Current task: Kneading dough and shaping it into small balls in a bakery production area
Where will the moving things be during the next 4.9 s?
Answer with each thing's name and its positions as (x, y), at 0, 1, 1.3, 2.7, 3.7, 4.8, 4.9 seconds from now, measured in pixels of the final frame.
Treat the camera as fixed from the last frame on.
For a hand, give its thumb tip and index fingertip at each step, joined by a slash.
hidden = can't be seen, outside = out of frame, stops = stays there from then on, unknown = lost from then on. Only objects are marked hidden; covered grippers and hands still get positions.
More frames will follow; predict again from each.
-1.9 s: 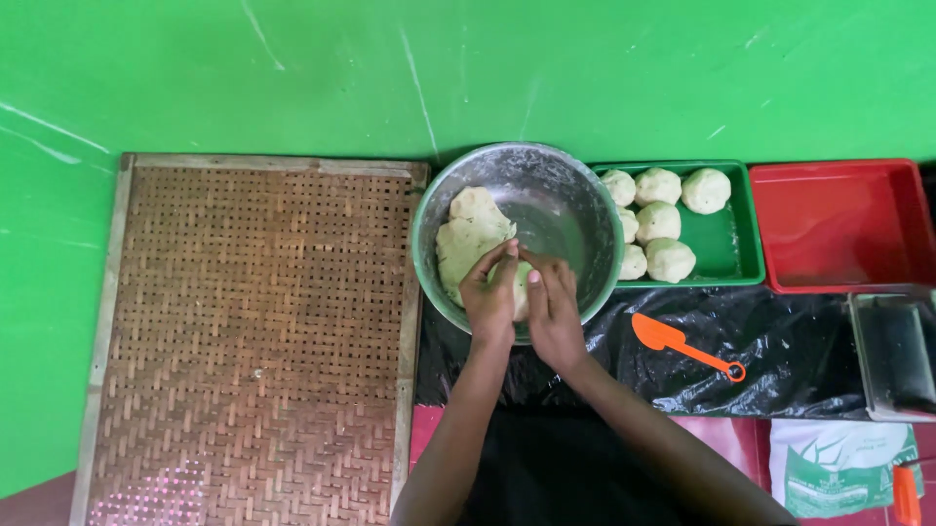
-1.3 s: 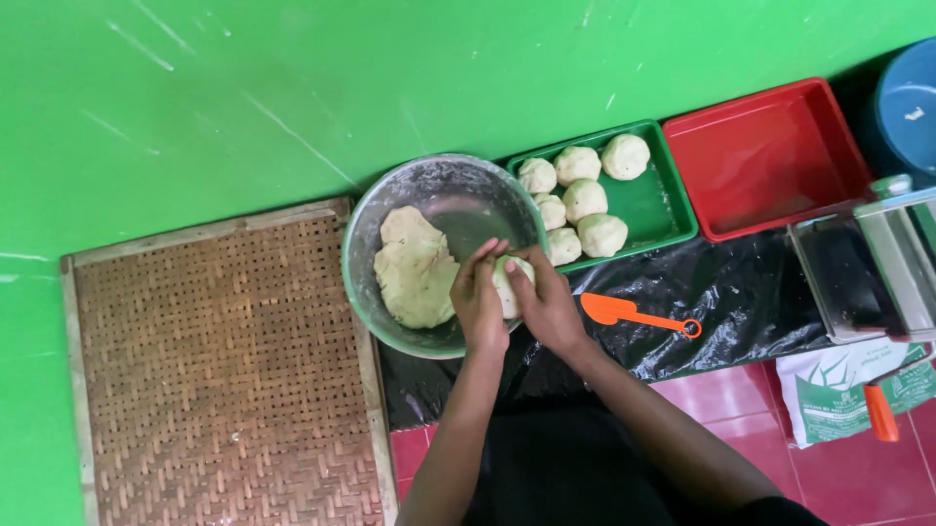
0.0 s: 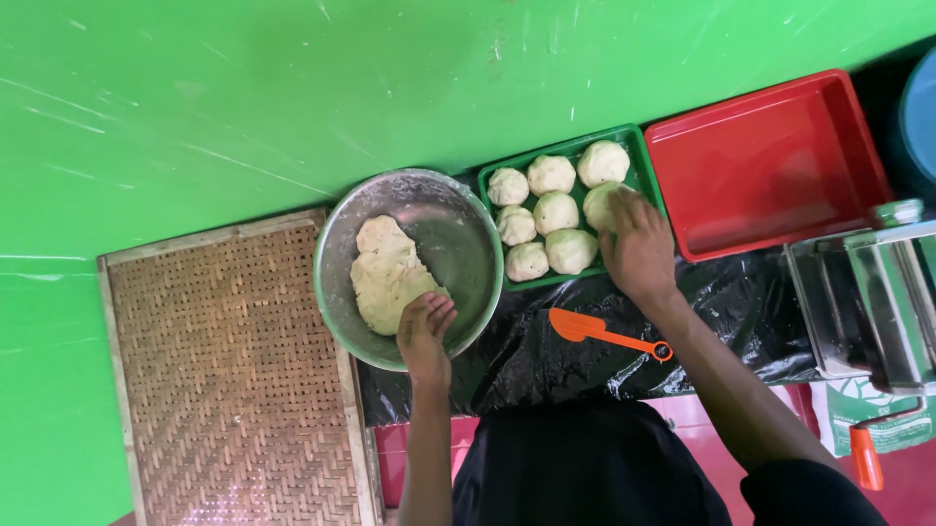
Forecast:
pale dough ball: (608, 207) (564, 234) stops
left hand: (425, 303)/(430, 294) (425, 324)/(376, 254) (428, 328)/(374, 251) (433, 319)/(390, 249) (424, 326)/(406, 260) (438, 315)/(413, 253) (438, 317)/(411, 254)
right hand: (604, 233)/(610, 194) (407, 282)/(429, 249) (393, 276)/(417, 247) (409, 300)/(402, 278) (427, 320)/(415, 285) (406, 295)/(438, 298) (396, 305)/(437, 295)

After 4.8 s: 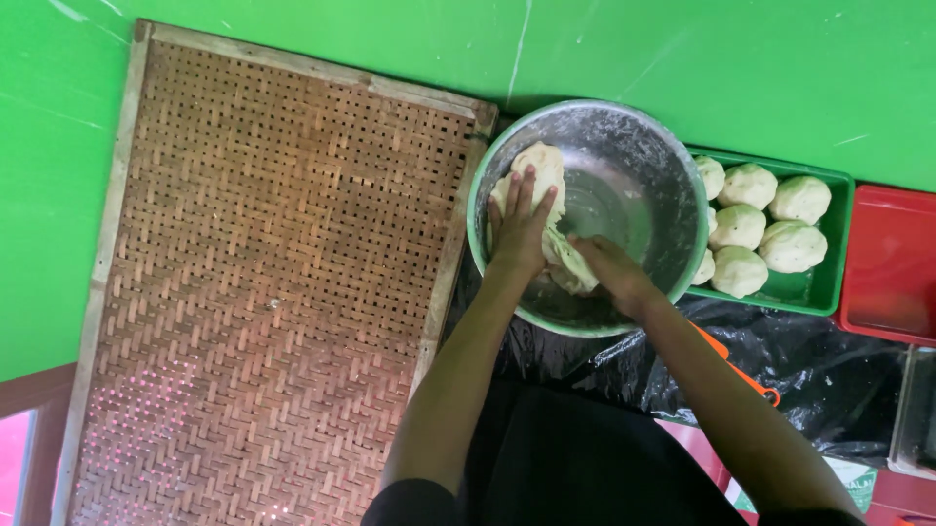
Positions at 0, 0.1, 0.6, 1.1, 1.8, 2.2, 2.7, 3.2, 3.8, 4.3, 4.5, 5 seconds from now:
pale dough ball: hidden hidden hidden hidden (609, 251) (603, 273) (593, 273) (592, 282) (648, 234) (584, 260) (575, 261) (594, 254)
left hand: (543, 265)/(551, 190) (544, 267)/(549, 189) (546, 254)/(551, 188) (535, 236)/(552, 190) (557, 274)/(558, 189) (561, 264)/(561, 191) (557, 259)/(559, 188) (552, 259)/(558, 191) (595, 253)/(577, 200) (574, 206)/(579, 213) (564, 201)/(572, 225) (576, 212)/(579, 236)
right hand: (567, 236)/(573, 251) (549, 242)/(569, 246) (553, 252)/(561, 239) (561, 276)/(563, 266) (595, 251)/(600, 232) (584, 242)/(587, 248) (564, 249)/(579, 266) (574, 264)/(585, 288) (693, 214)/(684, 210) (579, 267)/(571, 257) (574, 269)/(618, 251) (649, 226)/(616, 210)

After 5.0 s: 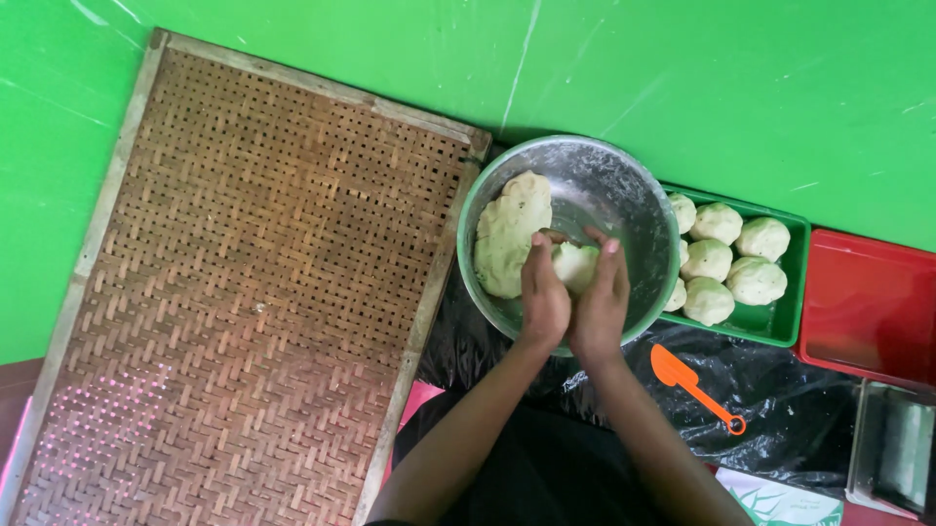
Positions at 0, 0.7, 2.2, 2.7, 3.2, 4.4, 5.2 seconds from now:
pale dough ball: (573, 269) (589, 255) (572, 280) (582, 282) (605, 288) (609, 284) (582, 280)
left hand: (557, 229)/(560, 252) (568, 248)/(580, 228) (567, 229)/(569, 245) (569, 255)/(580, 262) (586, 293)/(583, 260) (599, 284)/(603, 278) (568, 263)/(583, 224)
right hand: (624, 243)/(594, 229) (609, 217)/(594, 251) (616, 262)/(607, 236) (597, 276)/(589, 270) (655, 242)/(633, 292) (644, 239)/(621, 275) (637, 242)/(595, 269)

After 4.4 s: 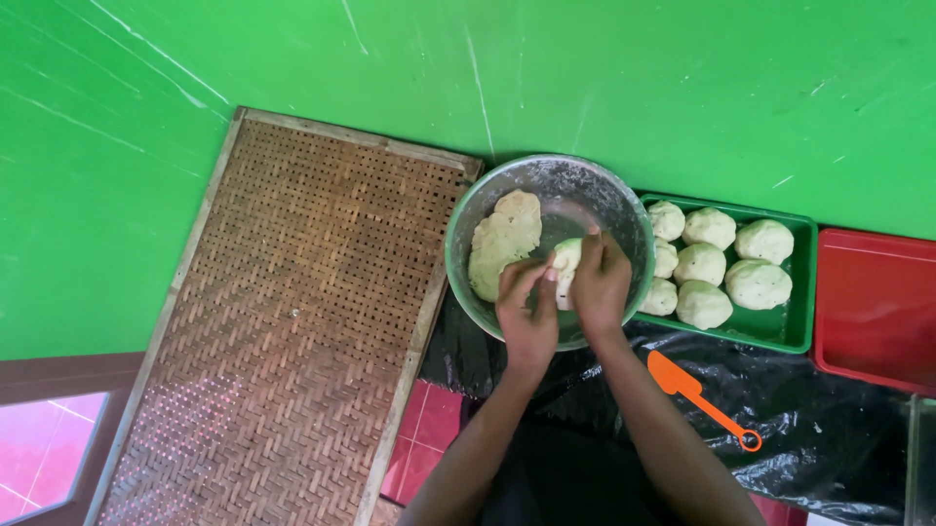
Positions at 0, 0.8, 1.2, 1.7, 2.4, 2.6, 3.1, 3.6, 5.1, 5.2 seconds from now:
pale dough ball: (569, 272) (544, 270) (540, 271) (540, 265) (537, 284) (536, 288) (529, 273) (534, 284) (525, 285) (527, 285)
left hand: (556, 270)/(559, 264) (531, 255)/(549, 224) (526, 245)/(533, 225) (516, 252)/(532, 232) (543, 257)/(537, 228) (554, 268)/(545, 243) (532, 245)/(532, 252) (515, 264)/(521, 262) (527, 263)/(526, 268) (536, 260)/(531, 266)
right hand: (599, 229)/(586, 266) (580, 226)/(555, 259) (616, 249)/(599, 211) (534, 290)/(541, 227) (552, 254)/(536, 227) (560, 240)/(543, 218) (544, 303)/(554, 259) (541, 282)/(540, 265) (544, 256)/(522, 248) (552, 252)/(525, 251)

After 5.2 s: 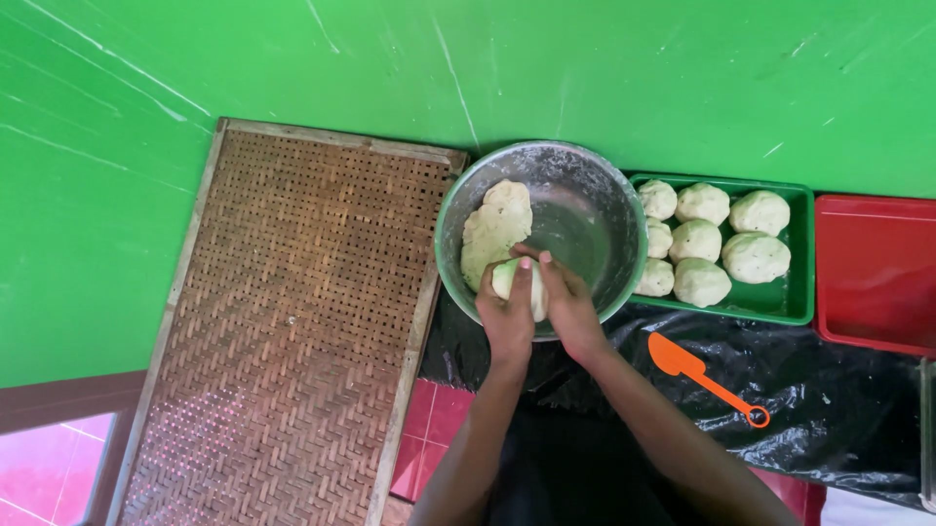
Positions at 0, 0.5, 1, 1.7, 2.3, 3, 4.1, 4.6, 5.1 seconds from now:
pale dough ball: (521, 286) (538, 287) (555, 271) (557, 273) (550, 272) (554, 279) (552, 282) (561, 288) (567, 279)
left hand: (528, 261)/(524, 267) (509, 257)/(532, 261) (527, 269)/(534, 256) (554, 274)/(531, 257) (555, 278)/(531, 260) (529, 260)/(545, 233) (516, 261)/(537, 248) (531, 276)/(547, 258) (551, 276)/(545, 246)
right hand: (543, 251)/(517, 252) (553, 248)/(534, 270) (579, 229)/(560, 264) (558, 245)/(553, 257) (598, 232)/(577, 221) (590, 244)/(558, 246) (603, 243)/(564, 215) (613, 236)/(545, 215) (604, 248)/(573, 271)

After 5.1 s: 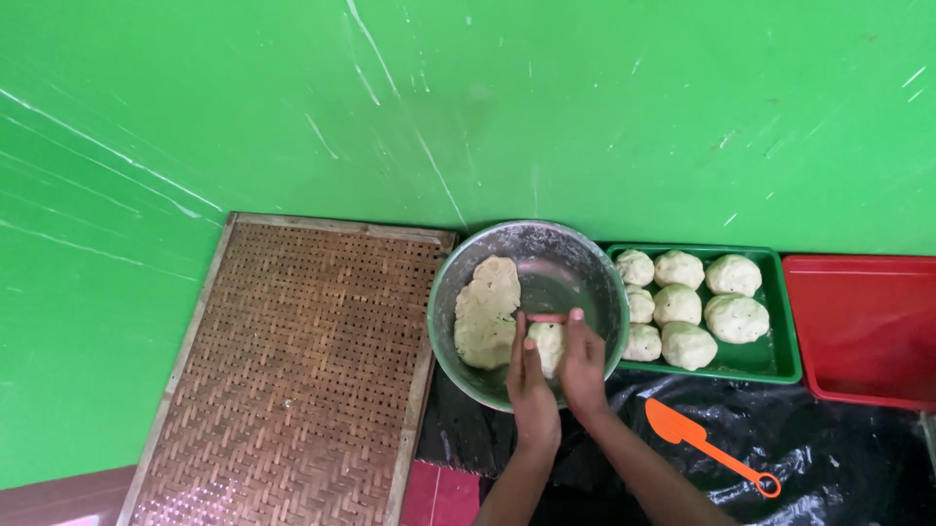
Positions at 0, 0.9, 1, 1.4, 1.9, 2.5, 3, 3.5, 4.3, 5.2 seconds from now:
pale dough ball: (547, 348) (731, 353) (752, 358) (739, 351) (735, 356) stops
large lump of dough: (486, 313) (486, 313) (486, 313) (486, 313) (486, 313) (486, 313) (489, 309) (497, 319) (512, 322) (510, 324)
left hand: (530, 347)/(524, 318) (598, 356)/(595, 331) (564, 346)/(568, 326) (531, 337)/(536, 328) (525, 337)/(531, 330) (528, 338)/(535, 332) (511, 328)/(511, 315) (508, 353)/(483, 300) (510, 342)/(476, 291) (525, 333)/(488, 295)
right hand: (578, 317)/(552, 341) (726, 334)/(729, 321) (747, 347)/(774, 336) (715, 345)/(760, 334) (695, 351)/(762, 355) (716, 358)/(758, 337) (707, 365)/(732, 336) (525, 325)/(530, 300) (501, 287)/(528, 290) (501, 312)/(498, 296)

